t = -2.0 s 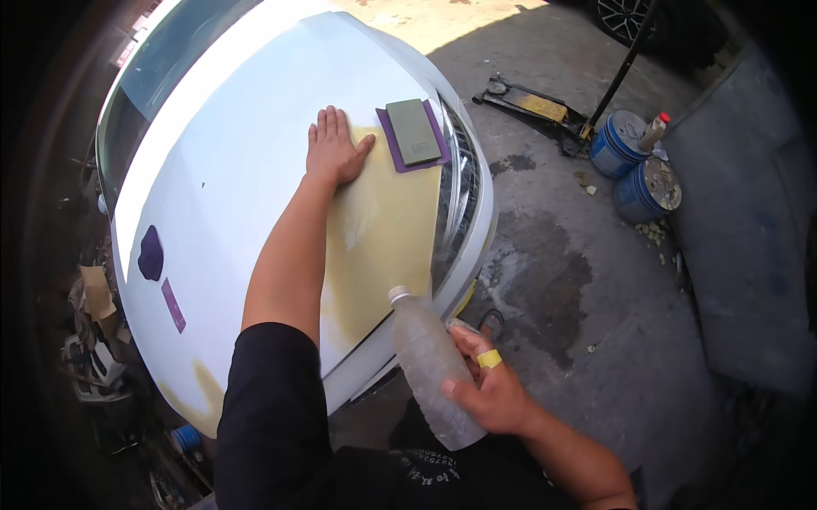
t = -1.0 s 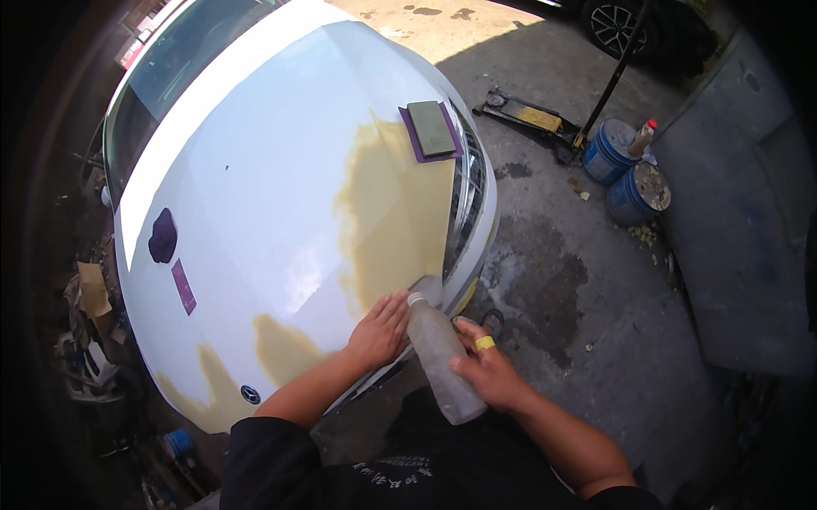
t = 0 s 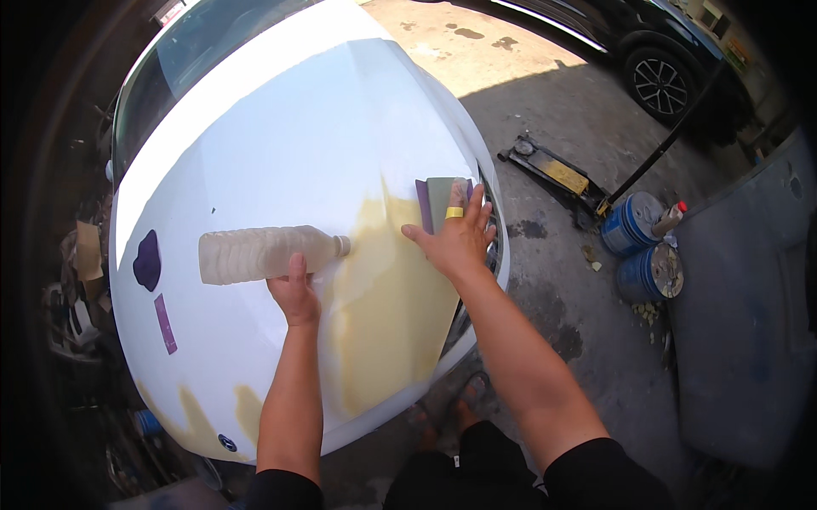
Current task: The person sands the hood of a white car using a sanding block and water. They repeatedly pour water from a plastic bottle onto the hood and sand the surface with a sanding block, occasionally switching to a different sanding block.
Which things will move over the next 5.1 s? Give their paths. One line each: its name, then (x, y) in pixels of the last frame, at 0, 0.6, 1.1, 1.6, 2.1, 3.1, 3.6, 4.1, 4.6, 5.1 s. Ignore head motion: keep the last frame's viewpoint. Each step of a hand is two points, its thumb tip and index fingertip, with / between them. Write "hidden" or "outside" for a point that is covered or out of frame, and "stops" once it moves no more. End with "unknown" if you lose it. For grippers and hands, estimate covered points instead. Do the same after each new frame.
translucent plastic water bottle: (271, 254) (277, 255) (274, 253) (247, 313) stops
gray-green sanding block with purple sandpaper: (444, 204) (469, 249) (447, 392) (360, 419) (383, 400) (364, 416) (399, 391) (386, 398) (341, 429) (329, 429)
left hand: (295, 255)/(285, 237) (300, 260)/(291, 240) (295, 266)/(290, 242) (253, 325)/(266, 293) (258, 322)/(272, 291) (258, 324)/(273, 291) (256, 322)/(273, 290) (258, 322)/(271, 291) stops
right hand: (414, 231)/(465, 187) (484, 237)/(474, 215) (461, 382)/(465, 354) (367, 411)/(396, 397) (386, 395)/(414, 381) (361, 398)/(404, 395) (377, 383)/(416, 375) (362, 395)/(396, 386) (326, 428)/(350, 418) (319, 428)/(338, 415)

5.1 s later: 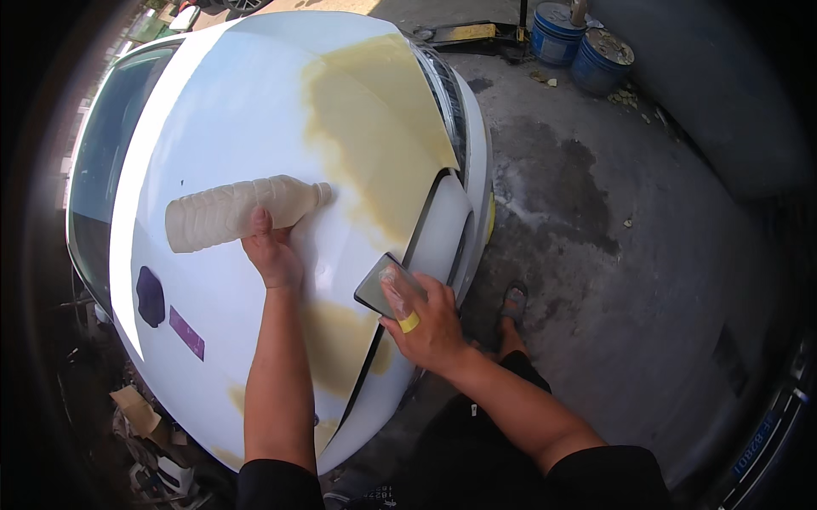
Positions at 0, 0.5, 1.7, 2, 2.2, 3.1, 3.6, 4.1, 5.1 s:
translucent plastic water bottle: (244, 212) (241, 216) (207, 212) (208, 208) (210, 214) (213, 229) (221, 227) stops
gray-green sanding block with purple sandpaper: (389, 289) (390, 214) (358, 226) (335, 119) (350, 177) (310, 140) (316, 138) (328, 144) (329, 147)
left hand: (252, 211)/(257, 192) (255, 211)/(257, 191) (210, 209)/(222, 193) (212, 208)/(222, 192) (219, 210)/(225, 197) (227, 217)/(220, 212) (240, 209)/(229, 210) stops
right hand: (385, 311)/(390, 264) (384, 244)/(388, 192) (367, 258)/(352, 211) (337, 151)/(334, 105) (360, 209)/(350, 158) (317, 177)/(308, 134) (325, 170)/(309, 128) (333, 167)/(322, 124) (333, 173)/(315, 128)

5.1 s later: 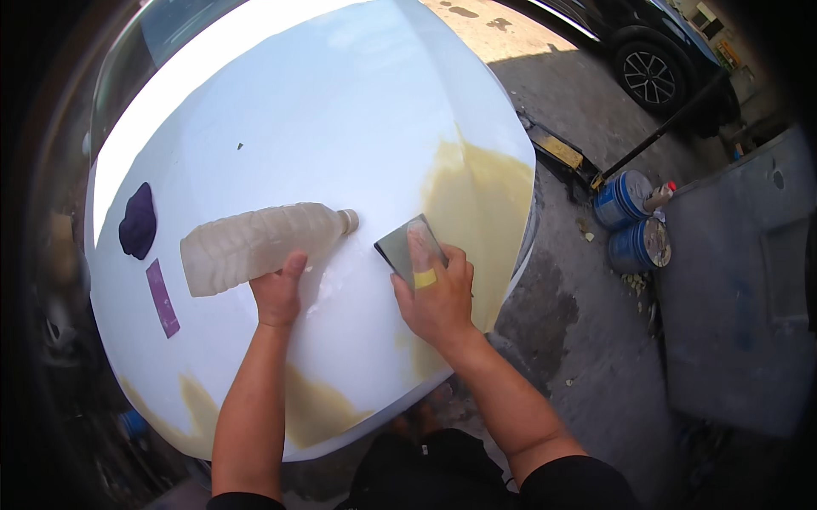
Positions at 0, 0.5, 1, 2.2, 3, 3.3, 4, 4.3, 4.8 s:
translucent plastic water bottle: (263, 245) (253, 254) (254, 252) (257, 235) (256, 235) (259, 230) (260, 219) stops
gray-green sanding block with purple sandpaper: (411, 251) (415, 198) (411, 234) (457, 183) (433, 325) (433, 325) (425, 350) (415, 369) (423, 367)
left hand: (299, 254)/(275, 226) (289, 259)/(267, 232) (283, 260)/(265, 232) (276, 245)/(262, 217) (275, 237)/(266, 211) (279, 233)/(275, 206) (286, 221)/(281, 193) (281, 220)/(276, 193) (281, 224)/(275, 197)
right hand: (397, 275)/(412, 225) (405, 218)/(428, 171) (400, 251)/(422, 203) (435, 220)/(462, 181) (417, 338)/(442, 305) (412, 347)/(441, 316) (407, 362)/(440, 336) (399, 379)/(428, 353) (408, 375)/(438, 348)

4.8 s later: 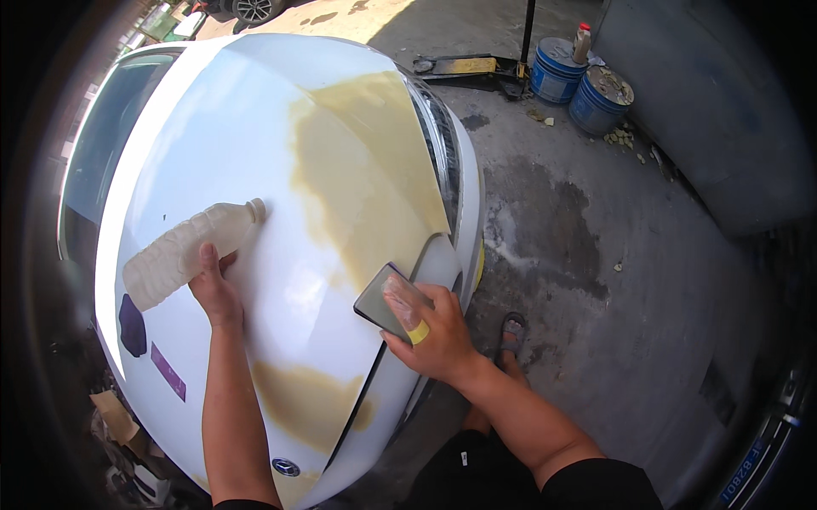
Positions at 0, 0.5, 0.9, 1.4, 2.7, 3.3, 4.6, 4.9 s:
translucent plastic water bottle: (192, 252) (198, 247) (202, 198) (201, 200) (206, 196) (204, 195) (202, 197) (213, 196)
gray-green sanding block with purple sandpaper: (392, 303) (392, 272) (388, 256) (396, 255) (304, 101) (335, 127) (441, 288) (434, 141)
left hand: (203, 242)/(203, 232) (203, 236)/(208, 231) (214, 182)/(219, 185) (213, 185)/(217, 191) (223, 181)/(226, 186) (214, 181)/(218, 186) (213, 181)/(220, 185) (228, 184)/(226, 187)
right hand: (387, 322)/(389, 273) (389, 296)/(385, 244) (386, 282)/(376, 234) (394, 279)/(381, 232) (313, 137)/(312, 93) (343, 171)/(339, 123) (439, 315)/(435, 267) (434, 172)/(438, 119)

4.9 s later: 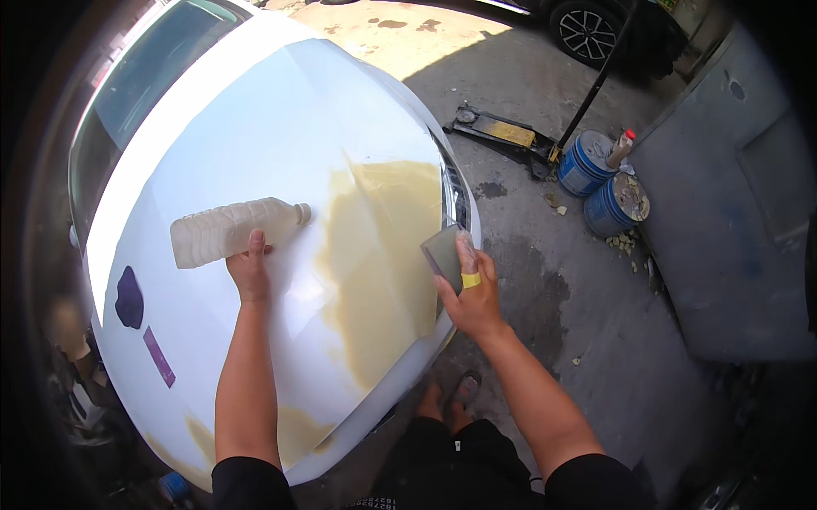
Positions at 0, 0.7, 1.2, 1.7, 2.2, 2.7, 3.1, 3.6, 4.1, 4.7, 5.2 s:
translucent plastic water bottle: (237, 231) (299, 293) (402, 369) (399, 372) (430, 407) (428, 422) (425, 425) (412, 423) (409, 408) (408, 414) (415, 419)
gray-green sanding block with purple sandpaper: (447, 259) (405, 156) stops
left hand: (255, 229)/(250, 221) (308, 277)/(288, 243) (365, 342)/(350, 293) (361, 168)/(339, 135) (408, 311)/(401, 264) (382, 374)/(396, 337) (367, 189)/(339, 154) (374, 337)/(364, 294) (360, 168)/(329, 136) (361, 271)/(331, 225) (358, 176)/(326, 140)
right hand: (437, 282)/(457, 240) (375, 295)/(397, 252) (398, 372)/(421, 322) (401, 377)/(424, 325) (435, 409)/(448, 365) (430, 423)/(442, 376) (426, 427)/(442, 375) (415, 427)/(429, 373) (412, 415)/(432, 356) (410, 421)/(422, 363) (417, 425)/(434, 369)

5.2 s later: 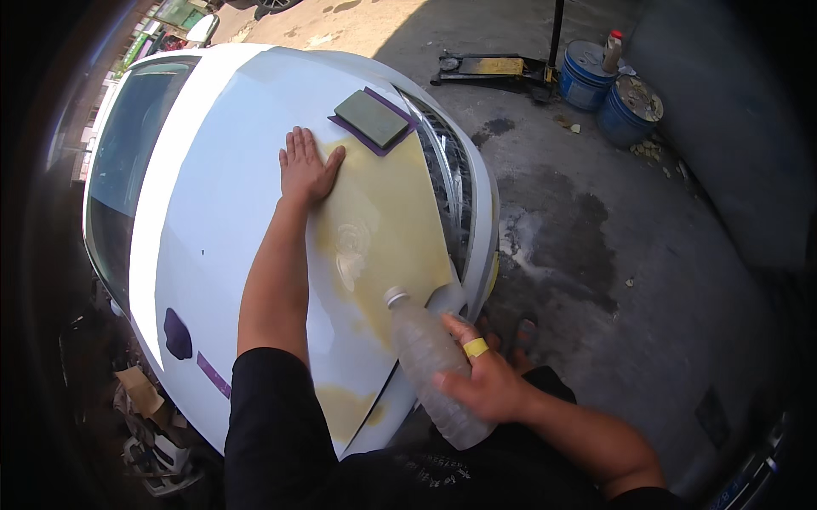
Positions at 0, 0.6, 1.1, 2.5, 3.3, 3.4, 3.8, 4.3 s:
translucent plastic water bottle: (438, 370) (449, 379) (461, 393) (426, 348) (419, 338) (421, 342) (430, 355) (455, 374)
left hand: (344, 152)/(305, 132) (404, 253)/(377, 209) (400, 344)/(403, 317) (360, 165)/(321, 138) (333, 141)/(293, 124) (333, 135)/(296, 117) (367, 202)/(337, 161) (409, 313)/(396, 269)
right hand: (437, 375)/(452, 315) (446, 384)/(459, 326) (459, 397)/(468, 342) (426, 355)/(441, 296) (419, 349)/(439, 285) unknown

